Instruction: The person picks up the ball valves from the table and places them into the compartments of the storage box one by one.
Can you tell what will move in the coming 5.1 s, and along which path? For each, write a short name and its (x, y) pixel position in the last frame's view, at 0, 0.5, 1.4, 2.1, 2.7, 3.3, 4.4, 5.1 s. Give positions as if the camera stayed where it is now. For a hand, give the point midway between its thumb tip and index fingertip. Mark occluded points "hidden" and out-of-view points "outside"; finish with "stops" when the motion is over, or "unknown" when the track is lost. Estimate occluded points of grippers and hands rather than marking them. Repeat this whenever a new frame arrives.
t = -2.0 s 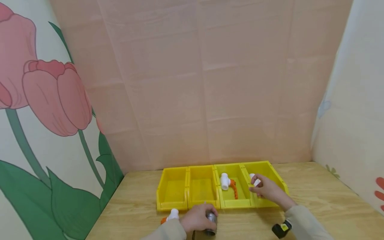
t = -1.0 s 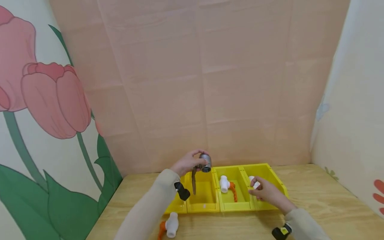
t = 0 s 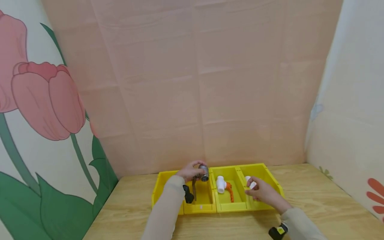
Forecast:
gray metal ball valve: (203, 173) (203, 176) (203, 178) (203, 180) (203, 183) (203, 185) stops
left hand: (213, 169) (213, 172) (214, 175) (214, 178) (214, 181) stops

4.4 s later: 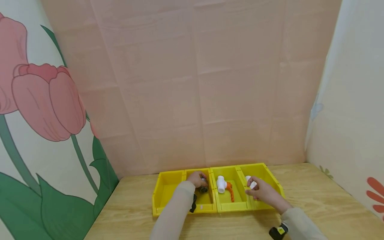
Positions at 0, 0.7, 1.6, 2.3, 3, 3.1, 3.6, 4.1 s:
left hand: (214, 182) (214, 182) (210, 169) (183, 180) (177, 216) (178, 217) (181, 225) (182, 225)

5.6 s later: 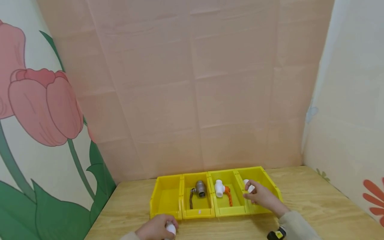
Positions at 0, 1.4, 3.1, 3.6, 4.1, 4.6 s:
white ball valve with orange handle: (170, 229) (168, 168) (174, 189) (174, 193) stops
left hand: (183, 233) (180, 164) (185, 185) (186, 189) stops

